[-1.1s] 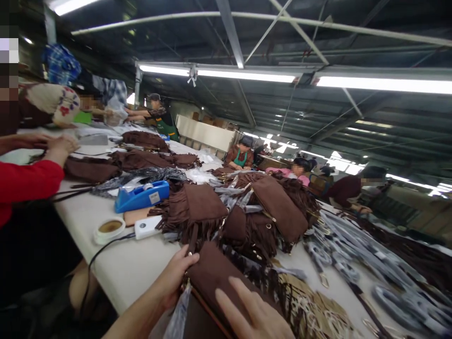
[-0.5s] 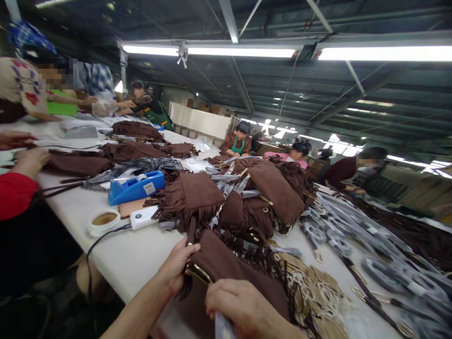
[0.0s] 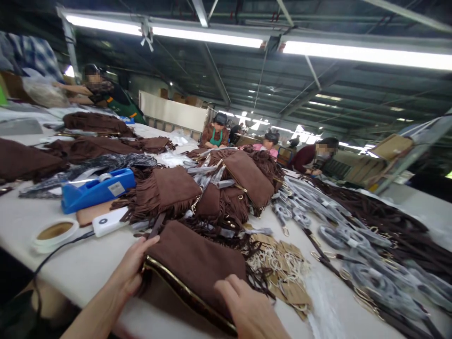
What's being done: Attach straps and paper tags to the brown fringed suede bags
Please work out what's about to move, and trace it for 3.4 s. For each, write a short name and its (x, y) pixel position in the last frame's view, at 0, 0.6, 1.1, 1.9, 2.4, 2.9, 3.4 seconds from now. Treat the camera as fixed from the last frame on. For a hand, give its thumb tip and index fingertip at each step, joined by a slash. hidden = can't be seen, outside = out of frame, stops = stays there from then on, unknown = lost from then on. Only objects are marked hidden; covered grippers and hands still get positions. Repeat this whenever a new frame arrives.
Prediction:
brown fringed suede bag: (198, 268) (183, 260) (190, 255) (201, 248) stops
left hand: (163, 240)/(158, 238) (175, 291)/(193, 290) unknown
right hand: (211, 330)/(216, 295) (213, 274)/(215, 276) (354, 298)/(364, 317) (339, 298)/(347, 308) (344, 306)/(348, 308) (333, 300)/(337, 302) (353, 309)/(359, 320)

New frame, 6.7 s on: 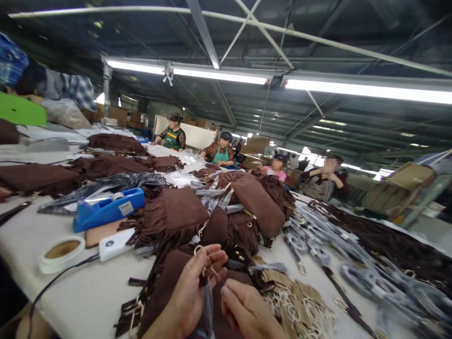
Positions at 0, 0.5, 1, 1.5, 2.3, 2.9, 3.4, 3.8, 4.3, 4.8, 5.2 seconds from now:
brown fringed suede bag: (191, 292) (191, 292) (191, 292) (191, 292) (191, 292) (211, 304) (210, 292) (218, 304) (217, 299) (221, 299) (217, 303)
coiled plastic-wrapped strap with gold clasps: (206, 315) (215, 312) (218, 320) (227, 322) outside outside (251, 332) (229, 336) (212, 336) (197, 320) (190, 316)
left hand: (205, 247)/(215, 250) (227, 253)/(243, 263) (251, 266)/(257, 267) (239, 281)/(245, 279) (225, 316)/(236, 301) (205, 284)/(206, 293) (218, 264)/(214, 278) (216, 265)/(210, 278) (205, 281)/(210, 282) (182, 278)/(192, 272) (178, 280)/(184, 288)
right hand: (218, 284)/(227, 313) (228, 287)/(229, 311) (227, 293)/(222, 277) (234, 292)/(229, 286) (294, 297)/(283, 298) (353, 279)/(341, 271) (286, 230)/(278, 231) outside (217, 303)/(207, 289) (202, 304)/(193, 311) (193, 297)/(185, 309)

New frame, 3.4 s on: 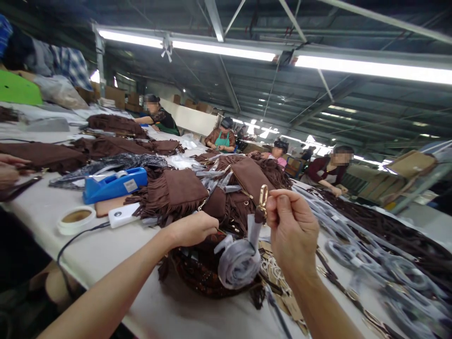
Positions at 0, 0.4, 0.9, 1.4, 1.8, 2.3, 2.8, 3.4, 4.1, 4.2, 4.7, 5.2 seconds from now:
brown fringed suede bag: (208, 259) (215, 262) (217, 262) (214, 260) (208, 257) (210, 258) (212, 259) (211, 259) (212, 259) (213, 260) (213, 260) (212, 253)
coiled plastic-wrapped strap with gold clasps: (239, 262) (222, 281) (208, 283) (197, 273) (192, 270) (191, 270) (191, 271) (192, 271) (189, 271) (189, 271) (189, 271) hidden
left hand: (215, 230)/(211, 241) (213, 232)/(208, 241) (204, 243)/(208, 245) (184, 242)/(193, 238) (180, 243)/(186, 249) (170, 259)/(185, 258) (177, 258)/(184, 256) (178, 253)/(184, 252) (178, 258)/(187, 264) (179, 258)/(184, 265) (177, 257)/(183, 261) (182, 247)/(184, 248)
right hand: (276, 196)/(270, 198) (227, 297)/(216, 299) (213, 262)/(206, 252) (201, 262)/(193, 267) (193, 256)/(186, 265) (193, 257)/(183, 257) (198, 260)/(194, 268) (198, 263)/(194, 271) (193, 262)/(188, 269) (193, 262)/(187, 269) (193, 259)/(185, 265) (192, 253)/(185, 254)

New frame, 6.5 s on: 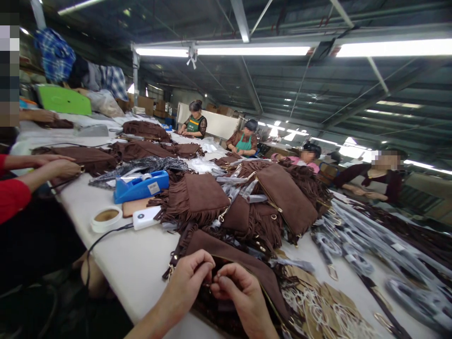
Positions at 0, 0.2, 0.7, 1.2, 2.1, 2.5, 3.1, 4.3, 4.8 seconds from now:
brown fringed suede bag: (234, 280) (232, 280) (232, 279) (230, 279) (230, 280) (231, 287) (229, 285) (224, 281) (234, 297)
left hand: (211, 263)/(212, 274) (211, 270)/(213, 279) (212, 276)/(212, 290) (213, 277)/(216, 291) (207, 277)/(213, 290) (177, 276)/(189, 265) (229, 317)/(244, 329) outside (165, 321)/(185, 296)
right hand: (219, 277)/(218, 280) (220, 277)/(216, 280) (219, 278)/(214, 284) (217, 279)/(212, 285) (220, 282)/(212, 289) (223, 337)/(206, 316) (302, 335)/(284, 324) outside unknown

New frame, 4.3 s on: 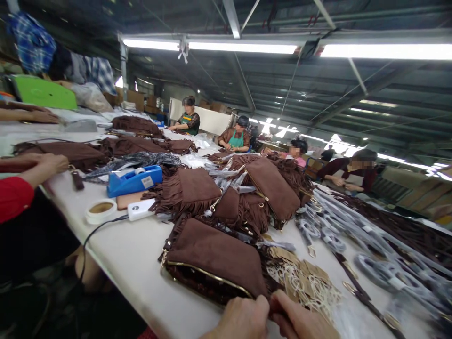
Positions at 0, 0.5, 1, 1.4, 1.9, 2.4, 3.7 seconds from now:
brown fringed suede bag: (215, 262) (223, 272) (216, 262) (213, 260) (214, 241) (200, 234) (205, 242)
left hand: (259, 334)/(261, 314) (162, 294)/(179, 274) (161, 270)/(168, 270) (159, 269)/(168, 268) (177, 241)/(181, 245) (160, 275)/(179, 254) (173, 258)/(168, 269)

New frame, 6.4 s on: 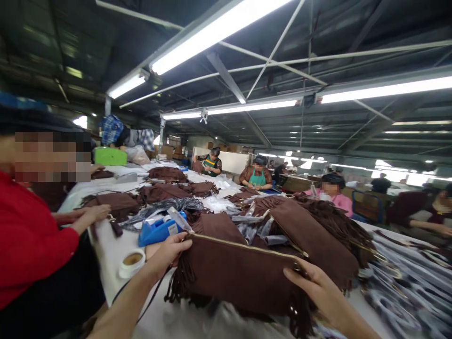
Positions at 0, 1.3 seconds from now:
brown fringed suede bag: (240, 275) (225, 246)
left hand: (197, 242)/(196, 244) (174, 217)/(173, 217)
right hand: (284, 269)/(276, 265) (255, 232)/(254, 229)

